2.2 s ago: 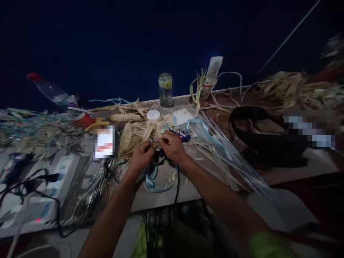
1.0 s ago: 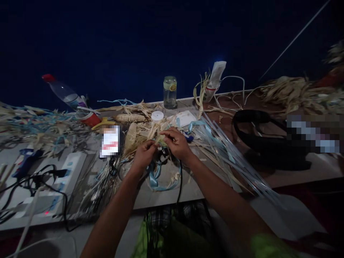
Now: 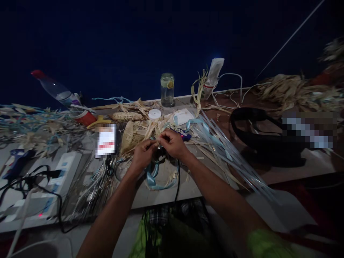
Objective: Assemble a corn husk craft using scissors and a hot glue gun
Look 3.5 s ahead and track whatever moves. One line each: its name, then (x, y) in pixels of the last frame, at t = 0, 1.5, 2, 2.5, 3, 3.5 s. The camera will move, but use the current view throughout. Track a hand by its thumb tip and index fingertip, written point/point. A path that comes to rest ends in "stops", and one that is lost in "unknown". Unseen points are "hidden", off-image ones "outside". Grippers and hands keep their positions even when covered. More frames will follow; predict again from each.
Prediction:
small corn husk piece: (157, 143) (158, 144) (157, 144) (158, 141) (145, 138) (143, 136)
left hand: (158, 144)/(160, 144) (157, 144)/(160, 148) (158, 144)/(158, 148) (156, 144)/(156, 147) (141, 137)/(143, 139) (141, 138)/(143, 142)
right hand: (160, 139)/(160, 141) (160, 140)/(160, 142) (159, 140)/(160, 143) (167, 130)/(167, 134) (178, 126)/(177, 121) (191, 137)/(192, 127)

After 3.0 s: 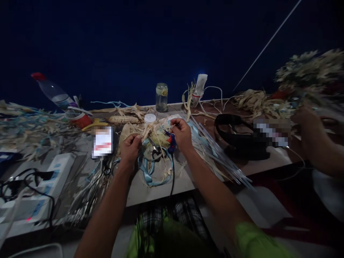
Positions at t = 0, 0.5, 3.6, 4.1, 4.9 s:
right hand: (173, 126)/(172, 122) (184, 134)/(184, 126) unknown

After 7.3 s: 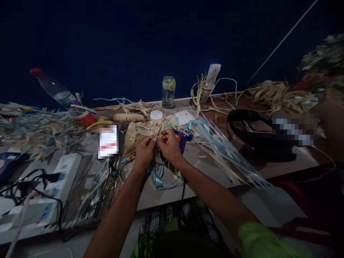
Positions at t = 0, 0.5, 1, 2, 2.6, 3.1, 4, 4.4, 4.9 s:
blue hot glue gun: (183, 139) (183, 139) (183, 139) (183, 139) (183, 139) (183, 139) (183, 137) (191, 135) (201, 118)
small corn husk piece: (156, 138) (157, 138) (159, 139) (163, 141) (163, 142) (160, 145) (159, 145) (157, 143) (156, 142)
left hand: (157, 139)/(157, 141) (157, 138)/(155, 141) (157, 139)/(155, 142) (165, 144)/(162, 144) (165, 143)/(160, 144) (162, 143)/(157, 143) (160, 143)/(155, 142) (160, 144)/(155, 142) (157, 142)/(153, 141)
right hand: (160, 140)/(162, 134) (159, 140)/(161, 135) (160, 139)/(160, 135) (163, 136)/(164, 140) (161, 136)/(163, 138) (180, 126)/(178, 124) (178, 141)/(184, 141) (192, 133)/(189, 137) (205, 120)/(199, 114)

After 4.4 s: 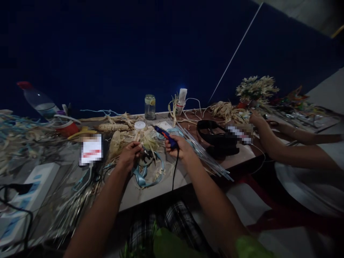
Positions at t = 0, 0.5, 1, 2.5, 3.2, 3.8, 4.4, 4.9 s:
blue hot glue gun: (169, 139) (173, 122) (168, 127) (164, 135) (167, 133) (165, 130) (163, 134) (164, 133)
small corn husk piece: (141, 146) (140, 145) (139, 143) (142, 147) (142, 146) (143, 147) (147, 148) (148, 148)
left hand: (143, 146)/(139, 145) (141, 144)/(137, 145) (141, 143)/(136, 144) (142, 148)/(139, 148) (143, 147)/(138, 147) (144, 146)/(140, 148) (149, 147)/(145, 149) (150, 148)/(146, 149)
right hand: (169, 136)/(167, 140) (175, 124)/(171, 120) (164, 135)/(162, 135) (163, 137)/(163, 146) (166, 134)/(164, 142) (169, 127)/(161, 131) (155, 140)/(154, 138) (155, 139)/(155, 139)

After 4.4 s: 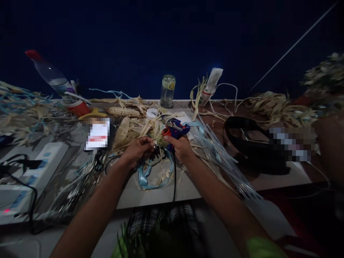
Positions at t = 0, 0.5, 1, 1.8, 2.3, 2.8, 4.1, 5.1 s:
blue hot glue gun: (176, 132) (178, 131) (175, 133) (181, 133) (181, 136) (170, 145) hidden (168, 150)
right hand: (165, 136)/(165, 133) (166, 135)/(165, 134) (162, 137)/(163, 136) (189, 124)/(178, 132) (187, 125)/(178, 136) (174, 131)/(170, 144) (158, 136)/(158, 137) (161, 134)/(163, 137)

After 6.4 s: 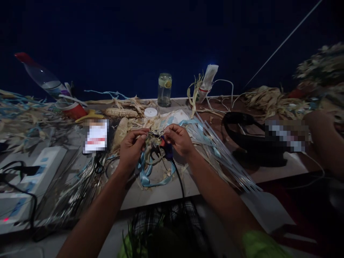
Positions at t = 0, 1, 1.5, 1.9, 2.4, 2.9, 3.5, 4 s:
small corn husk piece: (154, 137) (157, 137) (162, 141) (158, 135) (154, 140) (155, 140) (148, 137) (153, 134)
left hand: (146, 136)/(146, 135) (147, 137)/(147, 137) (158, 149)/(158, 149) (150, 138)/(149, 136) (153, 139)/(151, 138) (156, 142)/(152, 140) (147, 135)/(143, 133) (148, 135)/(145, 133)
right hand: (165, 131)/(167, 134) (171, 127)/(173, 131) (168, 126)/(170, 131) (170, 126)/(172, 131) (159, 134)/(161, 137) (157, 137)/(158, 140) (150, 144)/(150, 132) (157, 138)/(157, 130)

